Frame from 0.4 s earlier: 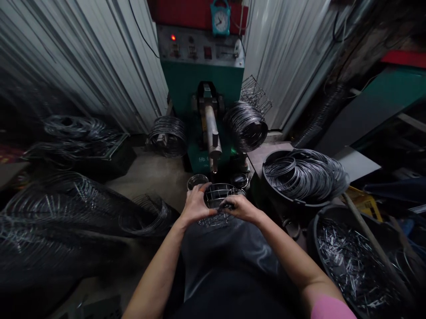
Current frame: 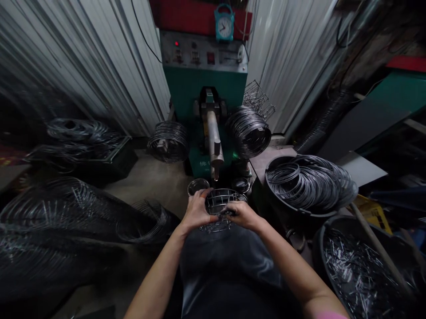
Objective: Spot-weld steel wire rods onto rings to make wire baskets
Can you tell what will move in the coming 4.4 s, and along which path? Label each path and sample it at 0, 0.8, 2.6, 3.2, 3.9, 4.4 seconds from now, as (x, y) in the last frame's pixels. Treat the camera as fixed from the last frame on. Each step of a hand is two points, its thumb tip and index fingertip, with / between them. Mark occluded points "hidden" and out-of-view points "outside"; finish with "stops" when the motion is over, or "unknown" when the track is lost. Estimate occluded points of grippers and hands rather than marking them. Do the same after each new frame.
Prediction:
round wire basket: (220, 208) (215, 197) hidden (215, 207) (218, 209) (218, 203)
bunch of short steel rods: (228, 212) (224, 195) (258, 220) (242, 220) (224, 215) (224, 209)
left hand: (215, 217)/(213, 189) (213, 198)/(209, 176) unknown
right hand: (224, 216)/(221, 214) (219, 196)/(217, 196) (257, 210)/(258, 211) (238, 223)/(234, 219) (221, 218)/(213, 211) (224, 211)/(215, 207)

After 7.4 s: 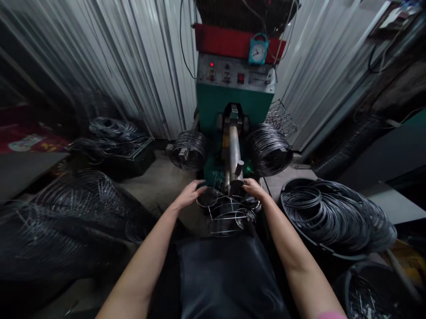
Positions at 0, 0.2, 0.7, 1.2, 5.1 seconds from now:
round wire basket: (226, 214) (224, 215) (146, 262) (147, 231) hidden
wire grid basket frame: hidden hidden (222, 212) (223, 230) (217, 267)
bunch of short steel rods: hidden hidden (240, 207) (240, 232) hidden
left hand: (208, 189)/(208, 185) (205, 216)/(207, 213) (139, 239)/(145, 236) (153, 235)/(152, 235) (200, 192)/(198, 184)
right hand: (236, 184)/(238, 188) (237, 187)/(239, 191) (229, 207)/(233, 212) (227, 231)/(231, 238) (280, 181)/(281, 187)

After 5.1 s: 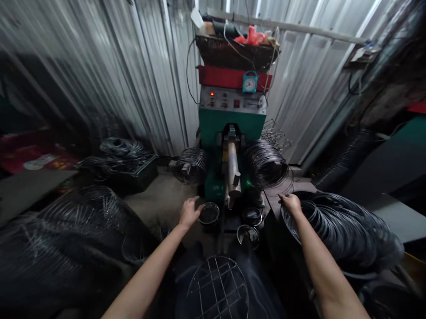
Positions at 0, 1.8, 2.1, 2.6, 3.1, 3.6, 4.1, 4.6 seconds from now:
wire grid basket frame: (217, 288) (217, 288) (218, 289) (217, 294) (217, 294) (217, 293) (217, 300) (218, 293)
steel wire ring: (274, 178) (211, 309) (217, 304) (217, 303) (217, 301) (217, 302) (217, 310) (217, 303)
steel wire ring: hidden outside (163, 318) outside outside (155, 318) outside outside
left hand: (200, 206)/(198, 197) (167, 280)/(168, 268) (187, 287)/(189, 277) (188, 302)/(189, 286) (191, 306)/(191, 285) outside/(185, 288) outside/(189, 291) outside/(195, 284)
right hand: (278, 193)/(280, 199) (248, 274)/(245, 273) (245, 273)/(243, 276) (245, 277)/(244, 282) (242, 278)/(237, 271) (241, 286)/(238, 273) (244, 290)/(239, 278) (243, 285)/(241, 277)

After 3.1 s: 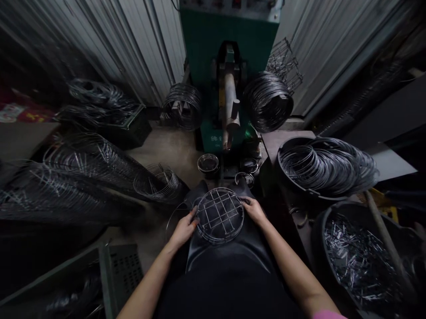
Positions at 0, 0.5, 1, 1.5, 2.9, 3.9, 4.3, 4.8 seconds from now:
steel wire ring: (182, 226) (175, 224) (177, 227) (180, 226) (189, 219) (186, 225) (188, 214) (201, 192)
bunch of short steel rods: hidden hidden hidden hidden (250, 207) (249, 208) (252, 210) (239, 208)
left hand: (201, 218)/(200, 208) (213, 242)/(195, 209) (213, 241)/(198, 210) (208, 238)/(203, 206) (204, 210)/(200, 201) (214, 231)/(199, 201) (197, 219)/(188, 196) (173, 187)/(176, 186)
right hand: (240, 202)/(236, 199) (239, 207)/(237, 200) (241, 209)/(238, 202) (240, 206)/(239, 202) (243, 204)/(240, 198) (242, 207)/(240, 201) (245, 208)/(244, 203) (227, 205)/(222, 203)

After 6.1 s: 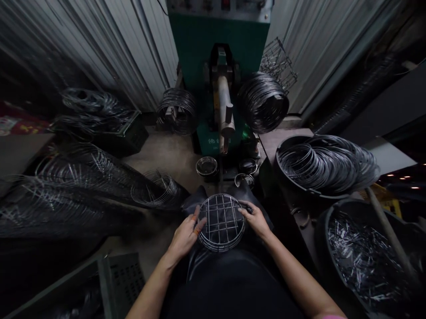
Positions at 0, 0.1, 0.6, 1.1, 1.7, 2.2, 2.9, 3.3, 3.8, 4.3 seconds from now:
wire grid basket frame: (221, 222) (221, 222) (221, 222) (220, 220) (219, 224) (230, 189) (230, 184) (230, 182) (230, 177) (224, 169)
bunch of short steel rods: (246, 208) (247, 208) (252, 208) (259, 200) (264, 204) (265, 204) (240, 189) (237, 190) (237, 183) (233, 173)
left hand: (205, 220)/(202, 207) (213, 234)/(201, 207) (216, 240)/(201, 207) (226, 182)/(222, 189) (227, 206)/(224, 205) (222, 206)/(225, 181) (225, 193)/(224, 173) (225, 191)/(223, 172) (224, 183)/(222, 165) (220, 172)/(218, 155)
right hand: (239, 208)/(237, 201) (239, 209)/(237, 202) (248, 198)/(245, 197) (257, 194)/(257, 191) (257, 202)/(256, 200) (256, 210)/(255, 203) (234, 190)/(227, 188) (233, 193)/(227, 184) (231, 183)/(228, 181) (229, 173)/(223, 171)

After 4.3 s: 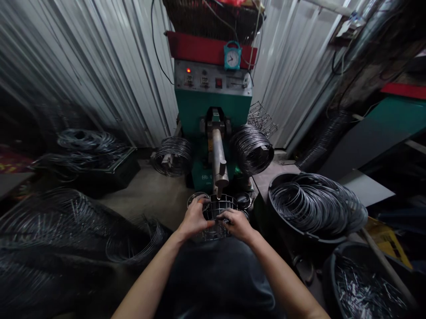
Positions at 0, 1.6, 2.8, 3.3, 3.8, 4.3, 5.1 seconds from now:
wire grid basket frame: (217, 215) (215, 207) (215, 204) stops
bunch of short steel rods: (226, 221) (234, 203) (255, 251) stops
left hand: (212, 220)/(211, 201) (216, 204)/(210, 188) (216, 201)/(214, 184) stops
right hand: (221, 221)/(215, 219) (230, 201)/(226, 201) (254, 239)/(255, 238) stops

